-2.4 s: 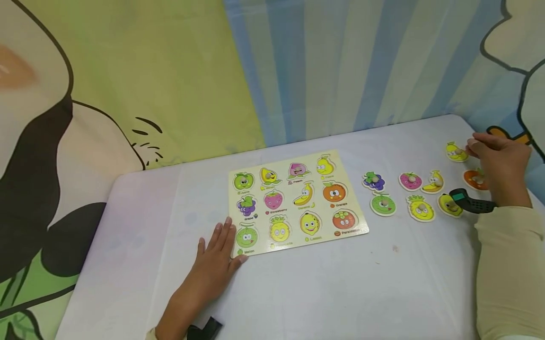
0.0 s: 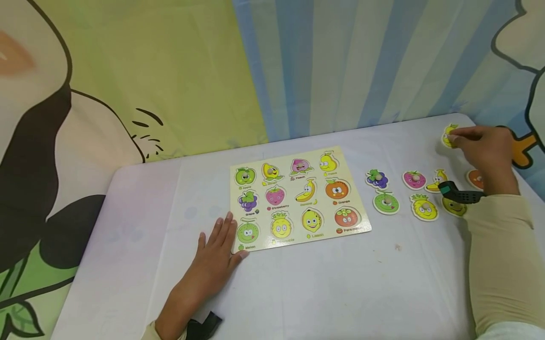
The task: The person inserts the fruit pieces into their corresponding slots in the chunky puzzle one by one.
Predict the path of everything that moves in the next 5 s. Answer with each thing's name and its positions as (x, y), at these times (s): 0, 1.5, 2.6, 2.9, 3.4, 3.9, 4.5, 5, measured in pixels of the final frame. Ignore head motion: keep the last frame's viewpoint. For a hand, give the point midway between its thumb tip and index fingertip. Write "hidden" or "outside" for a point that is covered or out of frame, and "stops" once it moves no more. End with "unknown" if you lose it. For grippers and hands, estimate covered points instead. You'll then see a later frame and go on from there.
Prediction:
yellow pear puzzle piece: (450, 137) (401, 144) (375, 149) (371, 151) (365, 151) (357, 153) (347, 156) (336, 161)
right hand: (456, 133) (402, 141) (375, 146) (370, 148) (365, 148) (357, 150) (347, 152) (336, 157)

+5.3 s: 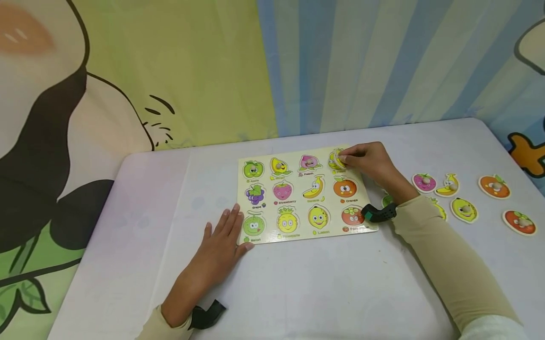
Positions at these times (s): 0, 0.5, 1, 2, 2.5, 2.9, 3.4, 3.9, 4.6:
right hand: (340, 156) (338, 157) (336, 158) (336, 159) (337, 158) (339, 158) (354, 145) (373, 151) (385, 170)

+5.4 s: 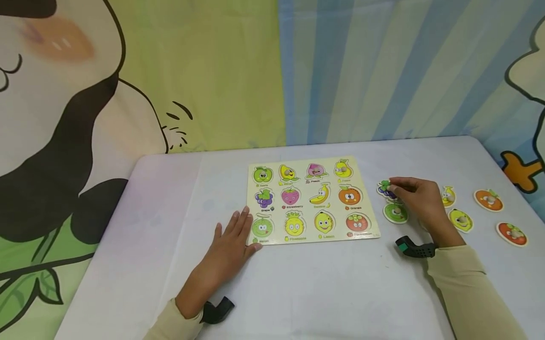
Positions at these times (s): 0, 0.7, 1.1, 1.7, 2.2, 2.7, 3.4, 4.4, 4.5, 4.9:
purple grape puzzle piece: (387, 190) (387, 190) (386, 190) (381, 187) (369, 187) (351, 187) (331, 190) (317, 190) (313, 190) (300, 188)
right hand: (390, 183) (387, 188) (388, 188) (382, 184) (370, 185) (352, 184) (330, 189) (315, 187) (311, 188) (297, 187)

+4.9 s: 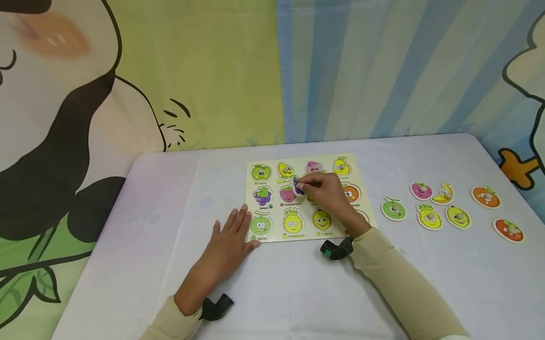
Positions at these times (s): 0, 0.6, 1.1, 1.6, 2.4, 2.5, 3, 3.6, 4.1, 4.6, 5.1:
purple grape puzzle piece: (298, 186) (280, 188) (268, 192) (263, 196) stops
right hand: (296, 185) (278, 186) (265, 190) (261, 193) stops

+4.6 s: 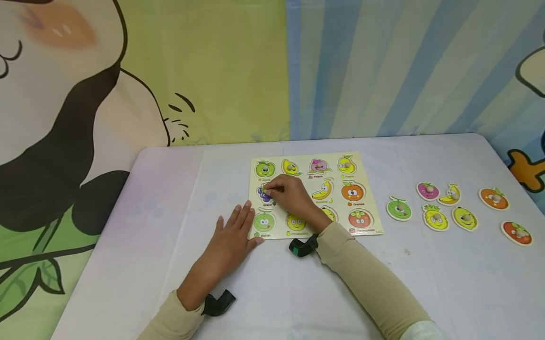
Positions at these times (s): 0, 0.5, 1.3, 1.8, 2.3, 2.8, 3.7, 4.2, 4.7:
right hand: (263, 190) (263, 190) (293, 177) (310, 173) (342, 171) (378, 175) (435, 180) (427, 185) (425, 186)

